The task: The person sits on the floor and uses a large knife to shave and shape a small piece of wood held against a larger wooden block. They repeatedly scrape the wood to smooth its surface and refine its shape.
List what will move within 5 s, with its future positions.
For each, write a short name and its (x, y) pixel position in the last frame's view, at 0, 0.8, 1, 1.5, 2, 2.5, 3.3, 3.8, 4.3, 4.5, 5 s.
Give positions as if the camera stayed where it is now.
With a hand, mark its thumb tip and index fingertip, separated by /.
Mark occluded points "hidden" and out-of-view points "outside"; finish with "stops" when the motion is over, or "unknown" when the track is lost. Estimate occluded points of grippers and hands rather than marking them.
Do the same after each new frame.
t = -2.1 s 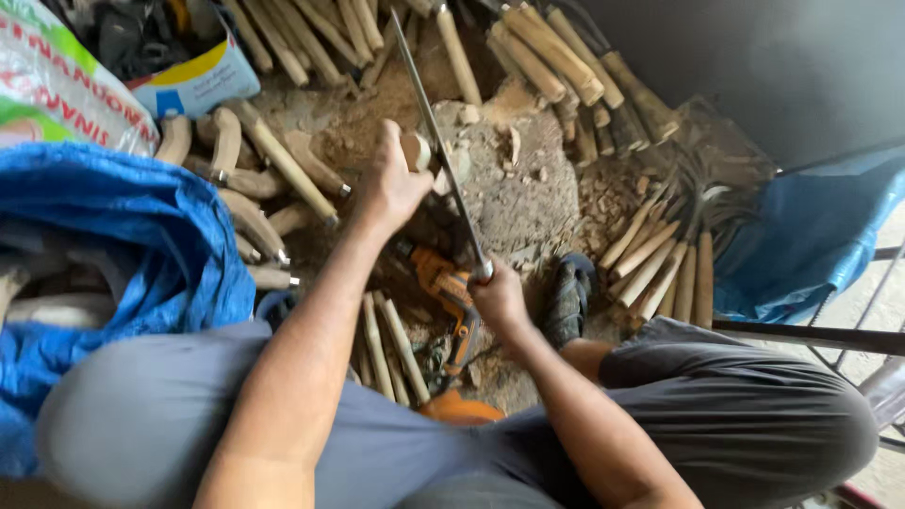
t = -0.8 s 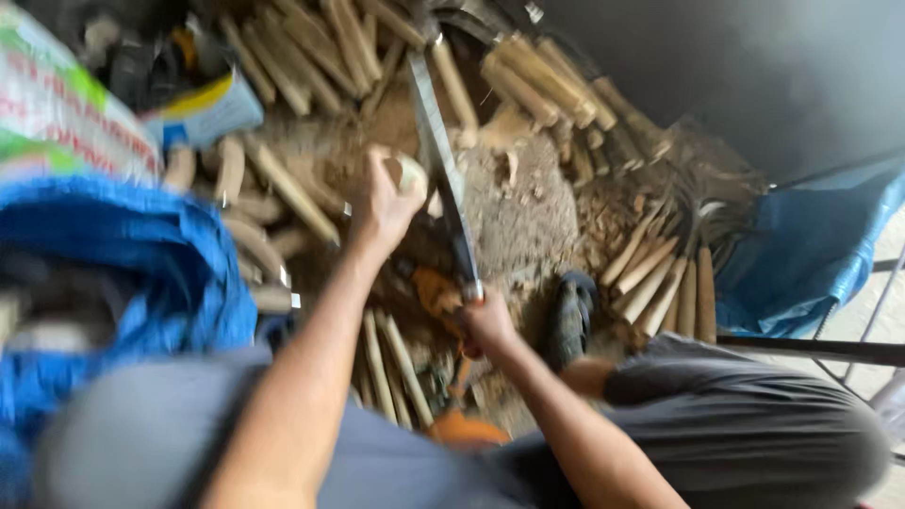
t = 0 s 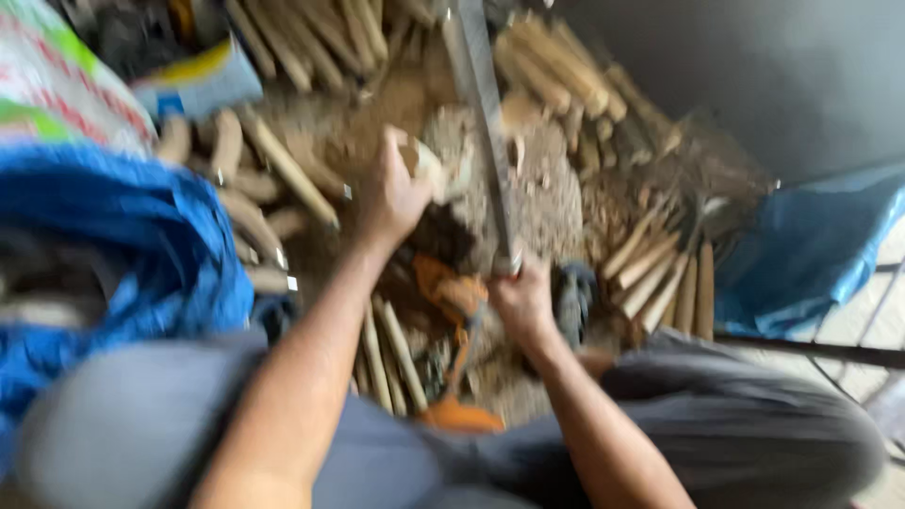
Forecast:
large knife with orange handle: (492, 148) (453, 195) (500, 157) (491, 152) (460, 178) (455, 185) (566, 131) (491, 148) (481, 175) (503, 147) (479, 179)
rough carved wooden handle piece: (426, 165) (415, 177) (429, 164) (423, 163) (420, 182) (410, 161) (439, 177) (432, 178) (429, 175) (440, 182) (440, 188)
left hand: (432, 146)/(410, 123) (426, 167)/(394, 141) (426, 167)/(394, 141) (422, 167)/(392, 139) (415, 152)/(384, 119) (414, 162)/(391, 143) (424, 188)/(391, 167) (428, 192)/(400, 165) (403, 187)/(379, 154) (424, 204)/(406, 171) (418, 198)/(402, 161)
right hand: (491, 268)/(494, 266) (471, 293)/(474, 282) (494, 269)/(501, 272) (494, 267)/(500, 272) (486, 288)/(488, 277) (475, 293)/(479, 281) (519, 248)/(526, 254) (510, 266)/(519, 263) (499, 274)/(506, 262) (519, 255)/(534, 252) (507, 266)/(514, 261)

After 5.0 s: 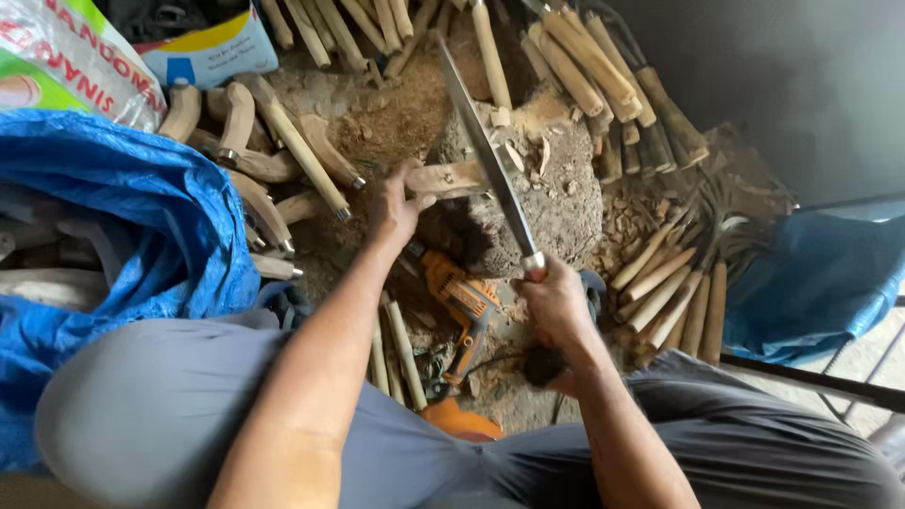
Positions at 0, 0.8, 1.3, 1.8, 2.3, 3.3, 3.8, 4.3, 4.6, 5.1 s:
large knife with orange handle: (495, 173) (512, 155) (575, 128) (492, 170) (489, 174) (548, 148) (540, 149) (536, 152) (483, 182) (477, 175)
rough carved wooden handle piece: (452, 178) (449, 183) (466, 177) (453, 186) (448, 191) (472, 175) (476, 167) (477, 166) (476, 181) (475, 183)
left hand: (429, 186)/(416, 147) (434, 201)/(418, 166) (423, 197)/(421, 187) (414, 193)/(413, 173) (417, 195)/(417, 169) (468, 188)/(452, 156) (479, 188)/(457, 164) (472, 186)/(454, 165) (474, 182)/(465, 152) (474, 181)/(465, 163)
right hand: (515, 264)/(523, 259) (513, 263)/(527, 254) (530, 245)/(543, 247) (500, 267)/(514, 261) (471, 266)/(478, 267) (516, 259)/(531, 271) (512, 265)/(525, 270) (519, 264)/(529, 271) (486, 278)/(494, 269) (475, 277)/(479, 270)

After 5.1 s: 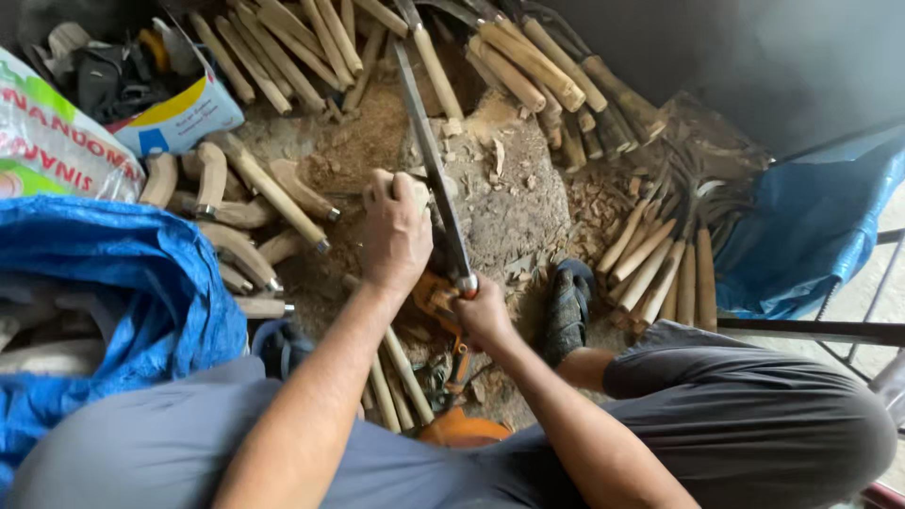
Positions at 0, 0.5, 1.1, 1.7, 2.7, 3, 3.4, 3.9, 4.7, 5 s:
large knife with orange handle: (438, 184) (434, 180) (443, 197) (448, 173) (471, 156) (473, 154) (461, 200) (517, 132) (479, 151) (447, 199)
rough carved wooden handle piece: (423, 194) (422, 199) (423, 203) (420, 179) (421, 205) (429, 197) (433, 210) (436, 193) (422, 187) (424, 196)
left hand: (424, 191)/(409, 176) (416, 192)/(412, 180) (421, 196)/(408, 167) (417, 203)/(401, 174) (414, 211)/(388, 199) (420, 216)/(397, 194) (418, 220)/(395, 193) (421, 221)/(396, 195) (404, 194)/(397, 173) (408, 202)/(397, 175)
right hand: (451, 284)/(454, 277) (451, 284)/(453, 272) (456, 284)/(460, 285) (457, 286)/(460, 283) (478, 274)/(491, 268) (475, 272)/(488, 267) (468, 285)/(473, 279) (498, 254)/(505, 252) (485, 259)/(498, 260) (461, 287)/(457, 270)

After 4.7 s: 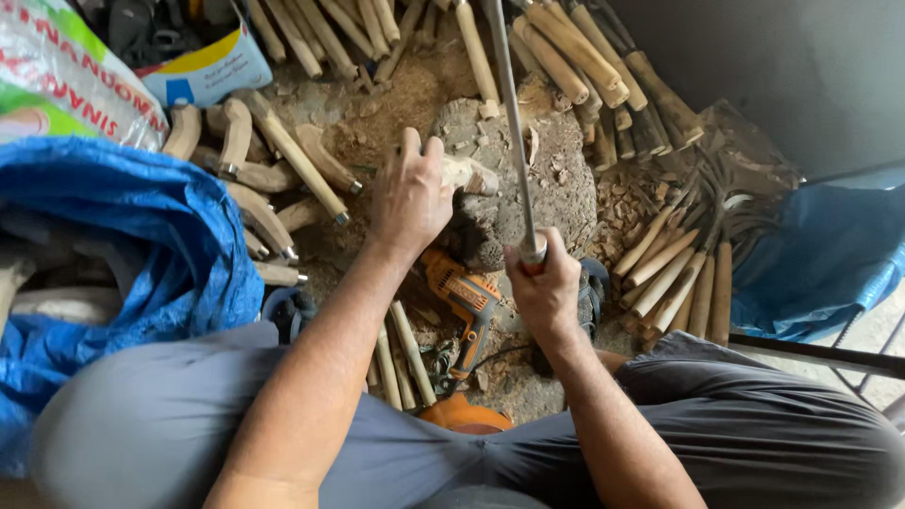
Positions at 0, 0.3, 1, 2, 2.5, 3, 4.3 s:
large knife with orange handle: (516, 141) (477, 187) (551, 166) (534, 169) (534, 169) (534, 169) (512, 162)
rough carved wooden handle piece: (455, 173) (457, 181) (449, 169) (470, 181) (489, 170) (495, 199) (465, 183)
left hand: (436, 178)/(433, 156) (441, 186)/(434, 158) (438, 172)/(417, 152) (442, 180)/(433, 147) (450, 177)/(454, 124) (452, 218)/(445, 165) (436, 210)/(432, 190)
right hand: (510, 249)/(524, 251) (482, 276)/(480, 259) (525, 256)/(536, 250) (537, 232)/(530, 192) (530, 255)/(557, 199) (547, 248)/(573, 201) (514, 254)/(524, 253)

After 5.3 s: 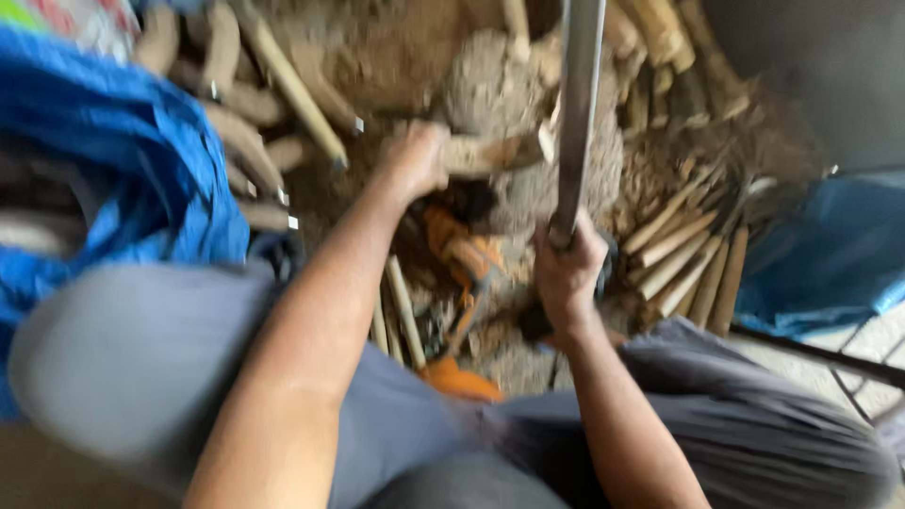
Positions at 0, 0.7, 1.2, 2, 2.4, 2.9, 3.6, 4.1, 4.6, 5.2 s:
large knife with orange handle: (575, 120) (516, 163) (515, 164) (575, 124) (543, 135) (528, 140) (569, 126) (553, 123) (549, 129) (593, 125)
rough carved wooden handle piece: (478, 153) (470, 169) (470, 171) (484, 139) (488, 158) (486, 165) (485, 169) (484, 164) (485, 172) (487, 164)
right hand: (540, 234)/(545, 237) (513, 237)/(517, 236) (519, 238)/(520, 227) (537, 226)/(543, 229) (519, 229)/(527, 229) (511, 231)/(512, 232) (536, 218)/(545, 221) (535, 224)/(545, 225) (537, 215)/(534, 213) (554, 216)/(548, 218)

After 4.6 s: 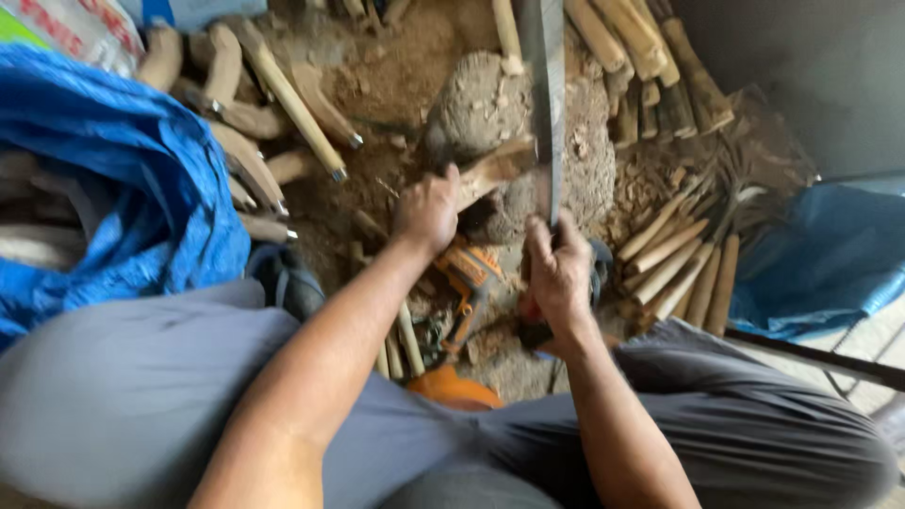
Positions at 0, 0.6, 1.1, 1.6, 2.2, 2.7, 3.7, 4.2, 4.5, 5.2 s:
large knife with orange handle: (550, 134) (594, 131) (553, 146) (514, 145) (562, 144) (545, 178) stops
rough carved wooden handle piece: (484, 175) (486, 167) (486, 168) (480, 168) (474, 150) (490, 181) (481, 172) (484, 177) (482, 175) (454, 170)
left hand: (437, 180)/(449, 149) (438, 190)/(445, 163) (441, 183)/(446, 170) (449, 182)/(445, 163) (473, 211)/(449, 136) (449, 245)/(461, 167) (443, 187)/(468, 132) (444, 184)/(474, 138) (430, 150)/(476, 151) (434, 175)/(452, 115)
right hand: (537, 220)/(534, 218) (554, 221)/(548, 223) (529, 232)/(519, 222) (508, 232)/(507, 245) (557, 214)/(583, 205) (582, 212)/(609, 156) (475, 315)/(512, 216) (465, 313)/(500, 220) (470, 318)/(503, 217) (484, 325)/(510, 211)

